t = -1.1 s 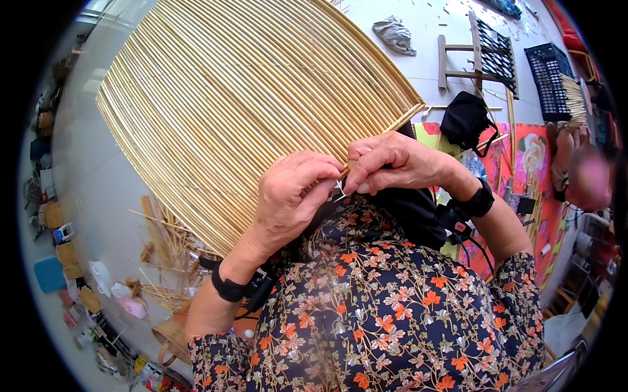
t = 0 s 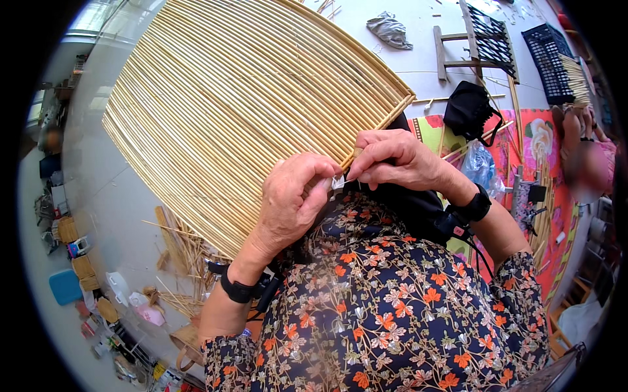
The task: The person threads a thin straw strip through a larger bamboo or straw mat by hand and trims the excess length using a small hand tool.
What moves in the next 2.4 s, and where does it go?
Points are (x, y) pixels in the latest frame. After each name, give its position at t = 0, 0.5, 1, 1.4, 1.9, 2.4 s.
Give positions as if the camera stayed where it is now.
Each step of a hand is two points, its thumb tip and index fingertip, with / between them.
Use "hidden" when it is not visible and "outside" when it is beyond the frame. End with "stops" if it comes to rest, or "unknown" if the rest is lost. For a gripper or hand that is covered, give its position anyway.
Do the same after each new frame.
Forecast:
thin pale binding strip: (345, 182) (356, 166) (326, 159) (326, 162) (327, 169) (320, 159)
left hand: (323, 177)/(330, 172) (313, 168)/(316, 145) (311, 182)/(316, 172) (323, 182)/(321, 178) (321, 177)/(319, 178) (308, 181)/(305, 184)
right hand: (362, 176)/(351, 180) (361, 159)/(353, 161) (343, 157)/(338, 155) (340, 161)/(338, 156) stops

